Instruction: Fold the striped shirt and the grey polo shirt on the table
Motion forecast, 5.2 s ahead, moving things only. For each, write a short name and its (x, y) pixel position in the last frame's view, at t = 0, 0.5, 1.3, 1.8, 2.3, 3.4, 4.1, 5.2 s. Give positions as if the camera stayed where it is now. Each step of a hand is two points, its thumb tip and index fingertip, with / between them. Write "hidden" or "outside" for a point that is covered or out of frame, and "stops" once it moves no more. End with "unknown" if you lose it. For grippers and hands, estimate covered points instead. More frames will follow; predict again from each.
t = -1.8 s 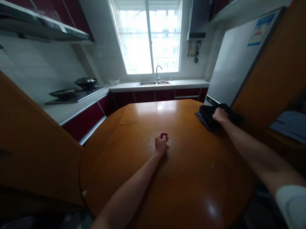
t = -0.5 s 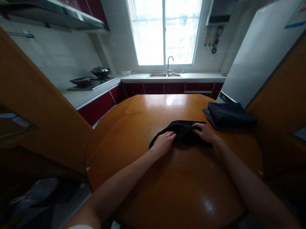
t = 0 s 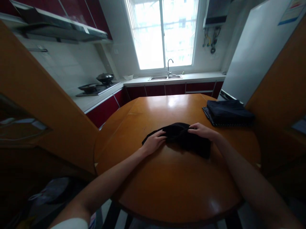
black shorts with white stripes: (181, 136) (179, 141) (177, 141) (176, 149) (164, 118) (131, 121) (126, 113) (118, 116)
navy blue shirt: (229, 111) (229, 111) (229, 111) (229, 111) (229, 111) (229, 111) (229, 111) (183, 122)
left hand: (166, 142)/(169, 141) (160, 110)/(163, 105) (170, 130)/(173, 120) (169, 126)/(176, 122) (150, 68)/(152, 66) (124, 135)/(123, 129) (132, 119)/(132, 116) (166, 131)/(167, 121)
right hand: (188, 133)/(189, 135) (196, 118)/(195, 113) (187, 121)/(184, 124) (187, 124)/(186, 128) (202, 115)/(196, 119) (186, 122)/(185, 126) (187, 125)/(186, 128) (177, 126)/(175, 128)

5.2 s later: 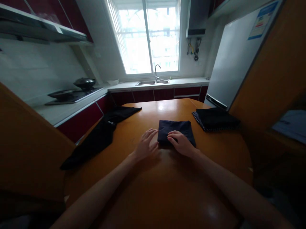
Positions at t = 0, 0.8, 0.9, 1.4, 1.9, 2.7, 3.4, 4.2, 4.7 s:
navy blue shirt: (176, 132) (148, 146) (148, 144) (154, 150) (154, 152) (153, 146) (146, 154) (116, 101) (100, 71)
right hand: (170, 137)/(168, 138) (169, 144)/(166, 138) (168, 146)/(166, 140) (170, 142)/(169, 142) (163, 149)/(157, 144) (172, 146)/(170, 145) (163, 144)/(164, 147) (170, 141)/(170, 147) (168, 149)/(168, 155)

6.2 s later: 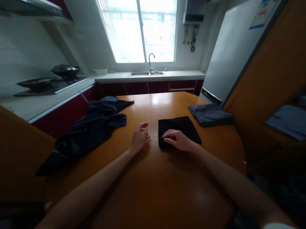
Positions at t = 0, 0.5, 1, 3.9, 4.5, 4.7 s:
black garment with white logo: (179, 131) (168, 132) (190, 129) (89, 86) (99, 119) (99, 119)
left hand: (146, 129)/(148, 124) (149, 131)/(152, 127) (166, 151)/(169, 144) (48, 105)/(61, 105) (100, 141)/(95, 132) (100, 137)/(96, 128)
right hand: (166, 137)/(164, 137) (171, 139)/(172, 140) (211, 114)/(213, 111) (166, 147)/(163, 151) (166, 144)/(164, 148) (177, 127)/(175, 129)

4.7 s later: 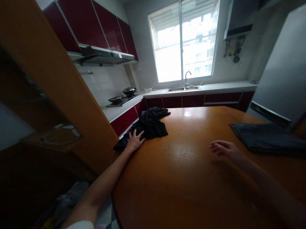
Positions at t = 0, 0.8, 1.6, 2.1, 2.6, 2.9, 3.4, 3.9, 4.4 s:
grey polo shirt: (268, 137) (265, 142) (216, 158) (203, 166) (192, 156) (194, 158) (189, 159) (188, 161) (201, 156)
left hand: (143, 139)/(142, 132) (185, 145)/(186, 145) (206, 173)/(212, 158) (196, 152)/(197, 158) (181, 135)/(187, 138) (181, 133)/(186, 135) (179, 137)/(178, 135) (196, 148)/(199, 143) (190, 149)/(196, 142)
right hand: (213, 143)/(210, 145) (230, 138)/(230, 141) (223, 148)/(223, 147) (216, 150)/(210, 144) (205, 146)/(204, 141) (210, 143)/(209, 142) (197, 156)/(196, 155) (193, 163)/(189, 146) (240, 136)/(235, 134)

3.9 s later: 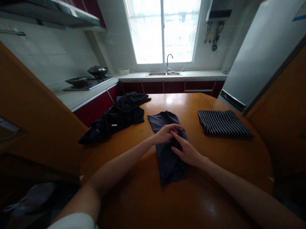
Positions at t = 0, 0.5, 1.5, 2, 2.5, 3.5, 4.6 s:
grey polo shirt: (169, 146) (181, 140) (177, 139) (167, 127) (122, 52) (124, 105) (124, 105)
black and white striped shirt: (224, 123) (224, 123) (224, 123) (224, 123) (224, 123) (225, 122) (204, 136)
left hand: (176, 133)/(180, 128) (171, 135)/(177, 128) (149, 127)/(149, 129) (140, 75)/(141, 75) (90, 41)/(94, 35) (153, 123)/(152, 119) (184, 142)/(187, 133)
right hand: (173, 147)/(170, 132) (213, 120)/(209, 118) (213, 120)/(208, 119) (192, 130)/(187, 130) (187, 135)/(184, 136) (204, 127)/(208, 125) (236, 117)/(233, 116)

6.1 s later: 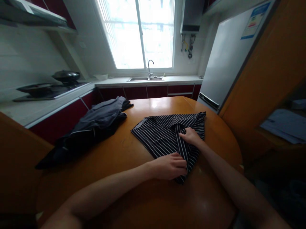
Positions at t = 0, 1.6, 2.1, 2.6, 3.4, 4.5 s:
black and white striped shirt: (172, 139) (118, 71) (105, 120) stops
left hand: (182, 173)/(185, 174) (82, 1)/(98, 22) (84, 155)/(86, 148) (157, 136)/(156, 130) (156, 128)/(158, 125) (138, 130)/(138, 124)
right hand: (180, 132)/(182, 135) (187, 126)/(183, 125) (177, 133)/(173, 134) (164, 139)/(165, 131) (163, 126)/(163, 122) (162, 128)/(162, 125)

